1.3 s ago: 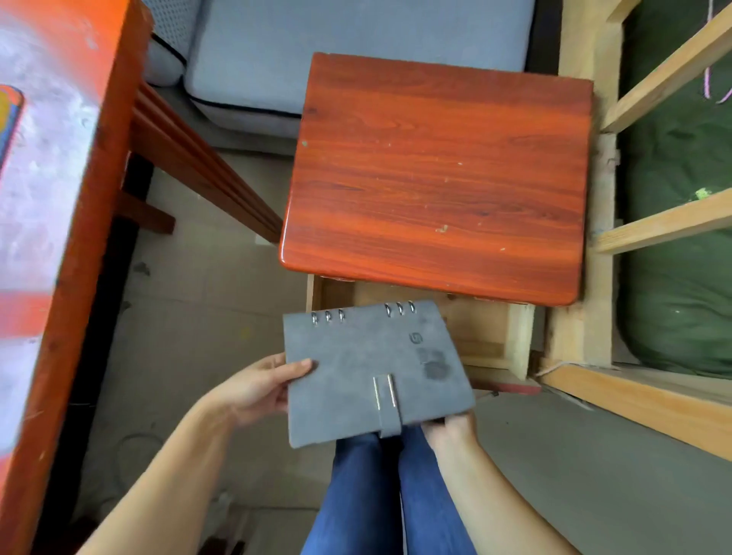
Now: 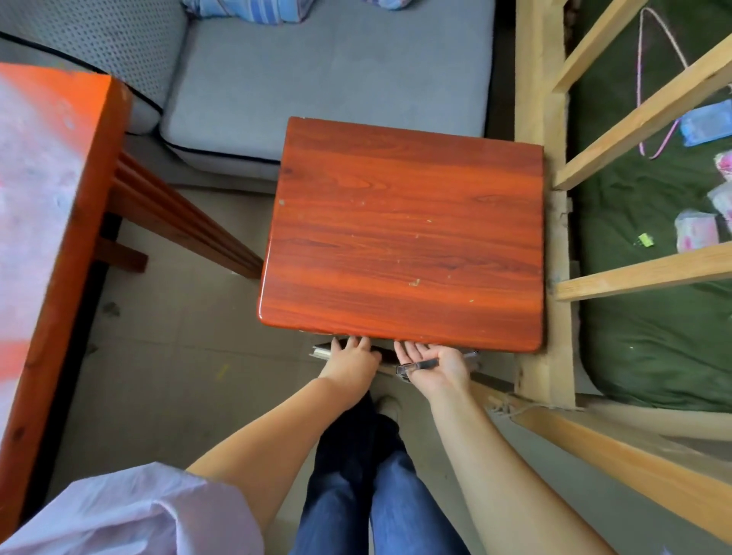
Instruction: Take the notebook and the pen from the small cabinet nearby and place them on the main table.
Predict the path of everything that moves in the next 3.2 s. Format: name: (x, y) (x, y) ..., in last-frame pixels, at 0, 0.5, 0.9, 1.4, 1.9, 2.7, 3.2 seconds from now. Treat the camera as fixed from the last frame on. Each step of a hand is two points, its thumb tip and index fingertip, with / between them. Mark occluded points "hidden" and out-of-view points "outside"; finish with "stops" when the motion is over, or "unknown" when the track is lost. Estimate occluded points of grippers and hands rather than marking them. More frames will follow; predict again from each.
gray ring-bound notebook: (383, 359) (334, 407) outside outside outside outside outside
pen with black grip: (432, 363) (462, 302) (152, 433) outside outside outside outside
left hand: (351, 367)/(367, 352) (289, 399)/(278, 402) outside outside outside outside outside
right hand: (420, 354)/(420, 341) (433, 297)/(421, 266) (77, 399)/(87, 465) outside outside outside outside

